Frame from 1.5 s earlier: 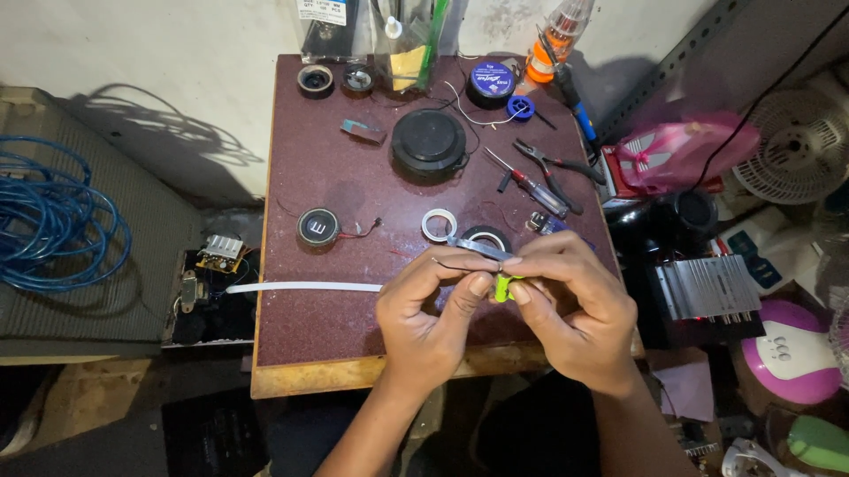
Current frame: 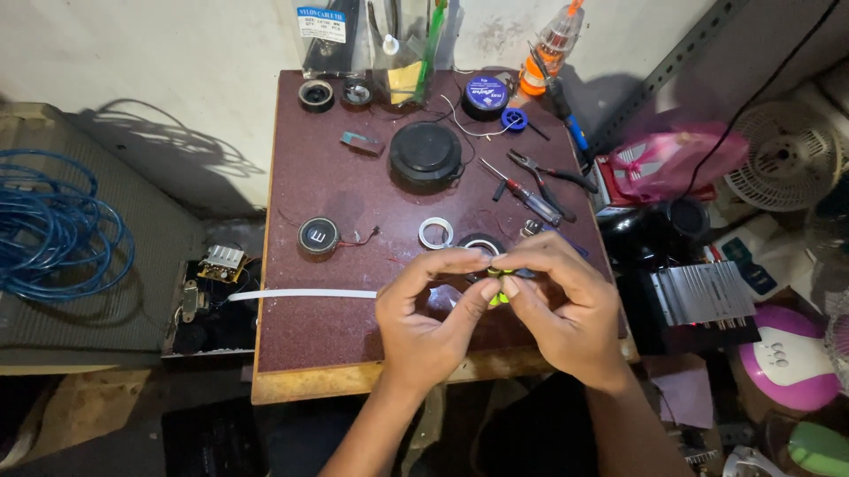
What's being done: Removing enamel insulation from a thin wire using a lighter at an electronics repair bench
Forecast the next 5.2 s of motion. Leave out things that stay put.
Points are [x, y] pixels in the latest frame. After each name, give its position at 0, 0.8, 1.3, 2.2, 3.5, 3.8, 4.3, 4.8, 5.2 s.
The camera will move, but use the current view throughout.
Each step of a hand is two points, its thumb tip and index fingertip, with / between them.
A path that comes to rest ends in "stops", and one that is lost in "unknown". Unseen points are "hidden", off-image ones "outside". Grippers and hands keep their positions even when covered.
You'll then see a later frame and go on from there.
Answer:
small green battery pack with wire: [497, 293] [499, 272] [502, 260] [515, 232] [514, 240] stops
black electrical tape roll: [480, 250] [480, 250] [480, 250] [480, 250] [482, 262] [508, 279] [498, 265] [473, 279] [478, 289]
slim metal utility knife: [480, 259] [480, 259] [480, 259] [480, 259] [547, 223] [597, 284] [568, 290] [534, 286] [529, 284]
left hand: [499, 279]/[482, 259] [436, 281]/[418, 247] [507, 276]/[494, 248] [416, 253]/[422, 236] [468, 283]/[471, 279] [480, 290]/[495, 283] [481, 265]/[459, 244] [451, 253]/[451, 259] [468, 269]/[465, 275]
right hand: [507, 273]/[496, 262] [511, 265]/[500, 249] [512, 251]/[504, 241] [518, 227]/[526, 198] [556, 250]/[547, 231] [525, 291]/[525, 255] [504, 278]/[516, 264] [484, 289]/[488, 271] [487, 308]/[493, 296]

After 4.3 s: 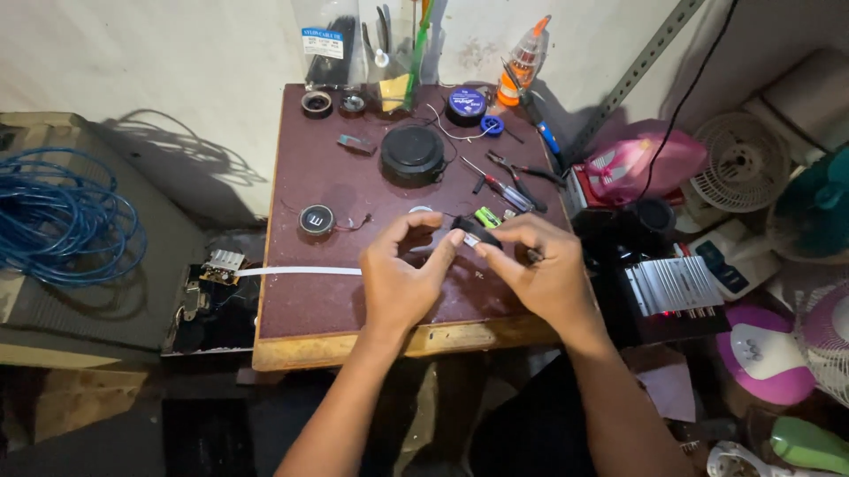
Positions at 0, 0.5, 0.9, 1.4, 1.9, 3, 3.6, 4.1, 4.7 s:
black electrical tape roll: [474, 235] [453, 248] [459, 260] [459, 259] [467, 258] [481, 262] [490, 267] [497, 274] [455, 249]
slim metal utility knife: [533, 253] [506, 254] [504, 257] [509, 270] [528, 265] [506, 260] [513, 256] [634, 174] [523, 253]
left hand: [458, 234]/[440, 217] [432, 224]/[432, 229] [448, 239]/[445, 246] [442, 234]/[445, 249] [483, 283]/[459, 252] [499, 281]/[485, 251] [503, 272]/[494, 262] [455, 290]/[485, 277] [448, 238]/[414, 215]
right hand: [480, 248]/[489, 235] [463, 260]/[467, 245] [468, 283]/[473, 272] [466, 288]/[473, 282] [476, 300]/[473, 284] [507, 266]/[529, 260] [516, 264]/[523, 256] [647, 179]/[655, 185] [537, 278]/[532, 264]

